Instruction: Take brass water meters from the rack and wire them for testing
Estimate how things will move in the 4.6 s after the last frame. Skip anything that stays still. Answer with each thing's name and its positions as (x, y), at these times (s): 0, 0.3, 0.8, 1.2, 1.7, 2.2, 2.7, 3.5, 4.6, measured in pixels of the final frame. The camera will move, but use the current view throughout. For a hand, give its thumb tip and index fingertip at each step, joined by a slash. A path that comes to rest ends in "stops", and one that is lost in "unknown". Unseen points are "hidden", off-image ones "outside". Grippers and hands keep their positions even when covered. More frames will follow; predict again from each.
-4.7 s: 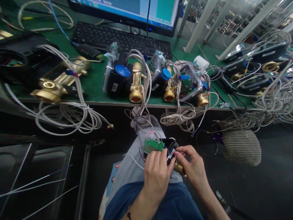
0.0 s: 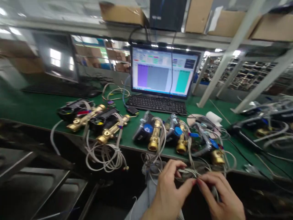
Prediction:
bundled grey meter cable: (195, 175) (199, 176) (200, 176) (200, 176) (200, 175) (209, 176) (206, 176) stops
left hand: (191, 182)/(188, 171) (200, 181)/(196, 175) (203, 180)/(202, 184) (202, 181)/(204, 183) (204, 180)/(205, 183) (209, 164)/(208, 164) (205, 159)/(201, 162) (205, 164)/(207, 157) (204, 168)/(204, 157)

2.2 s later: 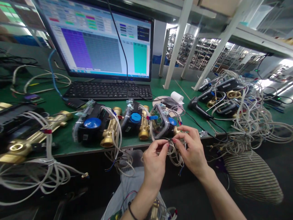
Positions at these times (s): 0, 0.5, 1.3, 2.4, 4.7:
bundled grey meter cable: (173, 151) (171, 151) (170, 151) (170, 151) (149, 160)
left hand: (168, 144)/(167, 144) (165, 139)/(162, 144) (165, 144)/(166, 137) (165, 148)/(165, 138) unknown
right hand: (176, 139)/(176, 139) (171, 135)/(171, 134) (171, 135)/(169, 133) (170, 134)/(170, 131) unknown

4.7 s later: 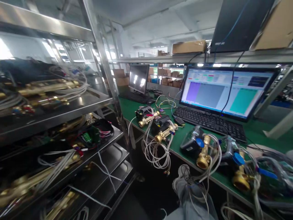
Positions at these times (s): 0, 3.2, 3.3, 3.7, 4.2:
small black test connector: hidden hidden hidden (171, 134) (181, 139)

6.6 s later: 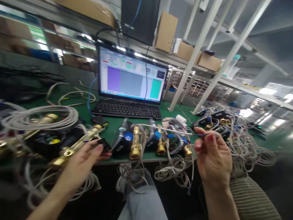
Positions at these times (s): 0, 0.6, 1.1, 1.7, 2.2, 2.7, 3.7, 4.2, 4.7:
small black test connector: (104, 145) (103, 144) (100, 143) (100, 143) (101, 143) (102, 143) (101, 145) (96, 144) (96, 148)
grey meter cable with blue wire ends: (169, 130) (127, 153) (126, 153) (128, 154) (136, 152) (140, 150) (131, 156) (135, 153) (133, 156)
left hand: (105, 146)/(105, 143) (104, 145)/(105, 142) (102, 146)/(102, 143) (102, 146)/(101, 143) (100, 146)/(104, 139) (100, 147)/(103, 140) (97, 140)/(101, 143) (90, 139)/(101, 143) (92, 141)/(94, 144)
right hand: (210, 137)/(206, 139) (107, 156)/(112, 160) (103, 152)/(107, 156) (102, 150)/(108, 154) (106, 150)/(106, 154) (106, 148)/(107, 153) (188, 124)/(188, 124) unknown

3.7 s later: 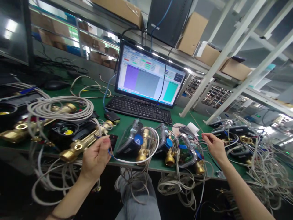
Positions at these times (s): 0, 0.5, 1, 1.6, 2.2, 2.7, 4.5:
small black test connector: (112, 143) (108, 142) (107, 145) (108, 145) (105, 146) stops
grey meter cable with blue wire ends: (140, 161) (144, 159) (142, 160) (151, 151) (151, 152) (151, 152) (139, 161)
left hand: (110, 138)/(112, 140) (103, 136)/(112, 141) (104, 138)/(106, 140) (105, 138)/(107, 142) (104, 138)/(103, 144) (103, 138)/(104, 143) (101, 137)/(103, 149)

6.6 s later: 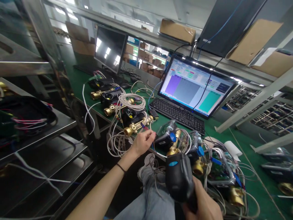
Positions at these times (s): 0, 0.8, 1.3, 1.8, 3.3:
grey meter cable with blue wire ends: (167, 157) (178, 157) (168, 155) (169, 156) (181, 153)
black handheld barcode scanner: (181, 178) (163, 169) (284, 168) (283, 163) (283, 163)
black computer mouse: hidden hidden hidden (233, 151) (227, 147)
right hand: (188, 201)/(186, 177) (172, 187)/(170, 169) (265, 176)/(282, 178) unknown

